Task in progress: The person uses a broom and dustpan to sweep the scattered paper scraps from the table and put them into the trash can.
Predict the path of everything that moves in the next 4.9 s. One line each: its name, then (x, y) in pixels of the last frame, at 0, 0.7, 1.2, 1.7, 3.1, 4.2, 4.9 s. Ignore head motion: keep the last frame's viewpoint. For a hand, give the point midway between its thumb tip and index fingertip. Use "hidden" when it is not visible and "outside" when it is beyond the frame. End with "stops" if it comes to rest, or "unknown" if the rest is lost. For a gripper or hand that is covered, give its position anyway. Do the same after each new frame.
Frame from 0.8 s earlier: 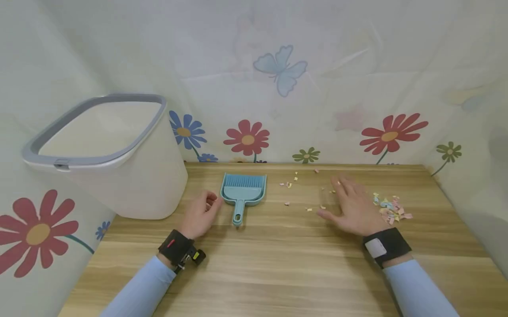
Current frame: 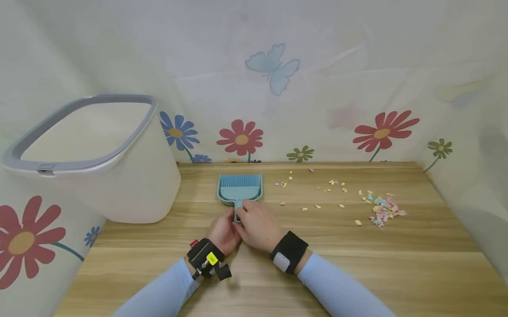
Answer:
light blue dustpan: (240, 191) (240, 184) (245, 195) (246, 218) (260, 220) (261, 221) (264, 223)
small blue hand brush: (240, 188) (248, 191) (319, 216) (328, 225) (323, 199) (296, 208) (319, 199)
left hand: (244, 204) (245, 209) (238, 218) (229, 235) (246, 228) (245, 231) (247, 232)
right hand: (242, 220) (263, 197) (332, 200) (330, 208) (330, 193) (312, 207) (325, 194)

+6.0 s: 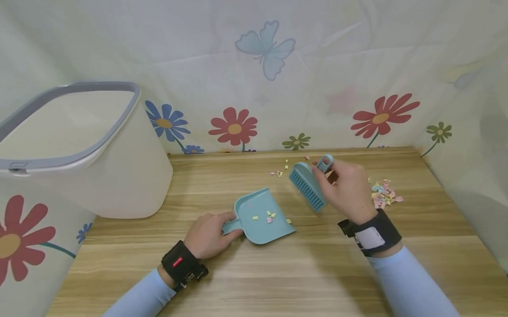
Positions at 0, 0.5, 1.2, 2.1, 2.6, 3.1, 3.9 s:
light blue dustpan: (262, 217) (262, 217) (260, 217) (258, 221) (250, 208) (208, 161) (67, 87)
small blue hand brush: (308, 183) (324, 170) (276, 202) (268, 200) (303, 196) (332, 223) (344, 230)
bunch of pastel paper scraps: (270, 217) (269, 216) (268, 216) (266, 222) (250, 214) (211, 171) (78, 117)
left hand: (245, 225) (245, 225) (243, 227) (243, 231) (234, 221) (188, 183) (38, 114)
right hand: (316, 168) (330, 168) (283, 200) (273, 192) (318, 176) (351, 197) (366, 206)

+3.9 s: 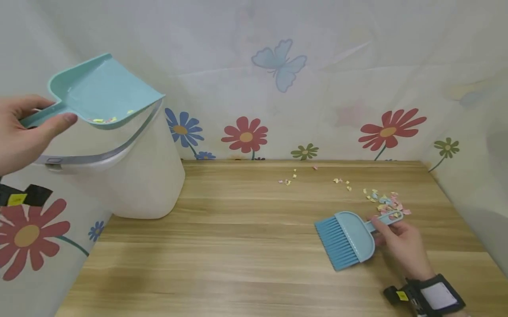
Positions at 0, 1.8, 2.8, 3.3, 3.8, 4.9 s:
light blue dustpan: (103, 92) (97, 78) (244, 212) (252, 223) stops
small blue hand brush: (349, 239) (348, 241) (346, 239) (337, 165) (305, 168) (314, 186)
left hand: (78, 114) (79, 109) (226, 217) (236, 226) (237, 230) (237, 224)
right hand: (372, 215) (371, 218) (367, 215) (348, 163) (313, 171) (327, 189)

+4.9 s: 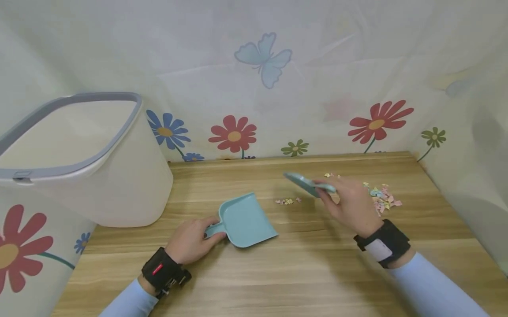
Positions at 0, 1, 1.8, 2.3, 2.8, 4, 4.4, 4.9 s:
small blue hand brush: (305, 184) (320, 180) (289, 185) (252, 208) (276, 194) (299, 201) (284, 198) (296, 203)
bunch of pastel paper scraps: (288, 201) (288, 201) (284, 202) (271, 206) (260, 210) (242, 218) stops
right hand: (318, 186) (328, 163) (294, 186) (258, 206) (283, 181) (311, 175) (288, 185) (309, 179)

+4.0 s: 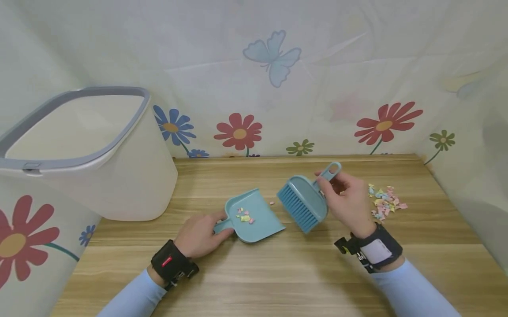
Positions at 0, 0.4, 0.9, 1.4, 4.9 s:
light blue dustpan: (252, 216) (251, 216) (250, 212) (230, 188) hidden
small blue hand brush: (304, 201) (289, 197) (301, 202) (339, 228) (345, 241)
bunch of pastel paper scraps: (245, 216) (244, 216) (245, 213) (226, 189) hidden
left hand: (236, 226) (235, 226) (235, 220) (212, 201) unknown
right hand: (317, 175) (293, 184) (315, 179) (357, 199) (367, 213)

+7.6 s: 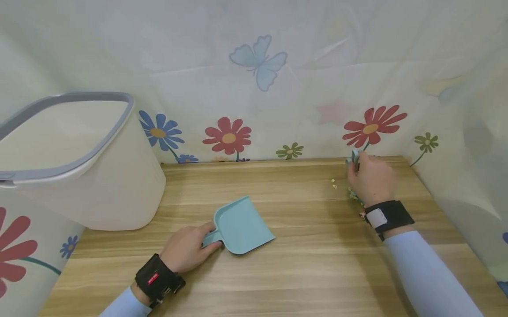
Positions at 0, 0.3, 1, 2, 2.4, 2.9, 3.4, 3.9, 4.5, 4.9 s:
light blue dustpan: (241, 226) (243, 226) (244, 227) (246, 229) (250, 232) stops
small blue hand brush: (352, 164) (326, 174) (312, 181) (322, 197) (302, 208) (312, 196) (327, 190) (322, 188) (272, 203) (280, 210)
bunch of pastel paper scraps: (352, 193) (331, 197) (318, 204) (299, 222) (287, 229) (299, 218) (299, 218) (299, 218) (272, 222) (254, 225)
right hand: (357, 165) (334, 171) (318, 182) (331, 180) (318, 188) (325, 181) (338, 180) (325, 188) (275, 201) (287, 192)

